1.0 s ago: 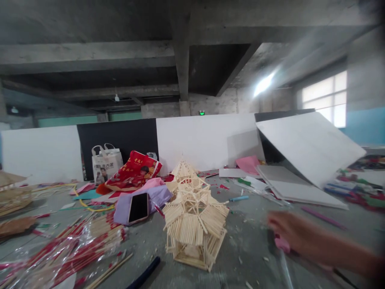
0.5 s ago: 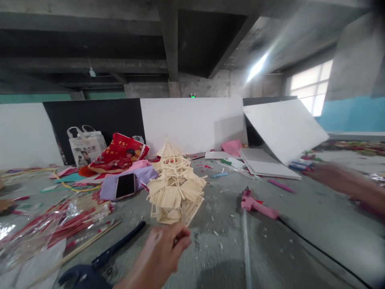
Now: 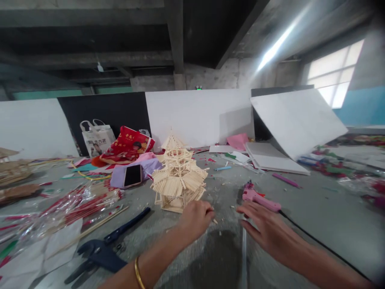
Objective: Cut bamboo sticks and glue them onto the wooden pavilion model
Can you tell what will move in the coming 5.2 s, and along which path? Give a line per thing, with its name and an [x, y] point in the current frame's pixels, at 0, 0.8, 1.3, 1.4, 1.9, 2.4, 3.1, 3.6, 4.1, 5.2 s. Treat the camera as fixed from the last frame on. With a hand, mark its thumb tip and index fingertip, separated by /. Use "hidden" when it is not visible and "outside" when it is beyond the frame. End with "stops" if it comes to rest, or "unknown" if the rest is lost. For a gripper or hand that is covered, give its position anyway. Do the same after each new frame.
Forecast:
short bamboo stick piece: hidden [163, 234] [163, 234] [163, 234] [160, 235] [170, 203] [150, 216] [152, 222] [153, 224] [140, 218]
left hand: [214, 213]/[214, 221] [135, 205]/[129, 222] [106, 207]/[112, 206] [125, 186]/[125, 197] [119, 175]/[126, 186] [150, 195]/[150, 205] [168, 220]/[173, 208] [165, 232]/[174, 218] [167, 227]/[173, 227] [158, 206]/[166, 213]
right hand: [242, 222]/[234, 216] [227, 199]/[222, 206] [248, 194]/[247, 195] [220, 219]/[219, 225] [173, 232]/[172, 239] [179, 205]/[184, 210] [163, 212]/[172, 220] unknown

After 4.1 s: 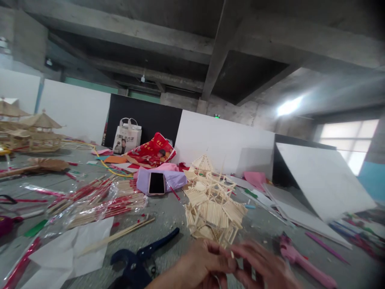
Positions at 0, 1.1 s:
short bamboo stick piece: [232, 255] [218, 243]
left hand: [239, 264]/[233, 265] [225, 233]/[224, 244]
right hand: [240, 264]/[226, 249] [228, 232]/[221, 222]

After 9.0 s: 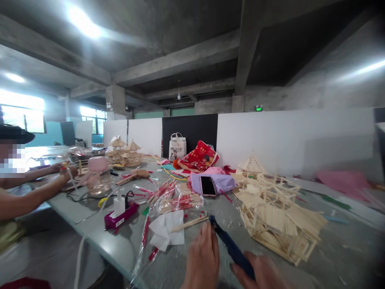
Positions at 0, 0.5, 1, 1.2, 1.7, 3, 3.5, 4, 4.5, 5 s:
pink hot glue gun: hidden hidden hidden hidden outside outside outside [356, 242] [349, 238] [350, 239]
dark blue cutter: hidden [223, 238] [220, 237] [210, 246] [218, 248] stops
short bamboo stick piece: [209, 222] [204, 217] [195, 216] [197, 226] [239, 241] hidden hidden hidden hidden hidden
left hand: [212, 232]/[216, 229] [206, 229]/[211, 228] [195, 214]/[200, 227] [199, 226]/[203, 233] [236, 241]/[241, 253] [234, 196]/[234, 200] [233, 195]/[232, 198] [241, 201]/[239, 208] stops

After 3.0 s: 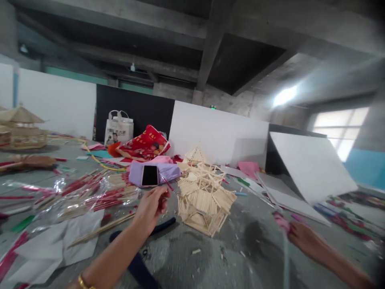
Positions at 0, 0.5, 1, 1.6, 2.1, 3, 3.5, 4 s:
pink hot glue gun: [283, 224] [270, 221] [252, 216] [250, 213] [251, 213] [249, 209] [266, 226] [272, 236]
left hand: [169, 188]/[170, 192] [169, 187]/[168, 190] [176, 193]/[174, 200] [176, 192]/[173, 199] [176, 192]/[174, 200] [177, 194]/[175, 200] [177, 193]/[174, 200] [186, 200]/[186, 204]

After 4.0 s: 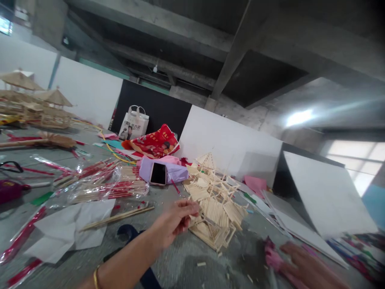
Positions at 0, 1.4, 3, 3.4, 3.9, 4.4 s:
left hand: [201, 205]/[199, 209] [221, 233]/[215, 228] [221, 233]/[216, 229] [184, 188]/[187, 196] [168, 186]/[171, 191] [176, 190]/[178, 197]
right hand: [275, 256]/[275, 252] [232, 225]/[234, 229] [233, 223]/[231, 221] outside/[283, 280] unknown

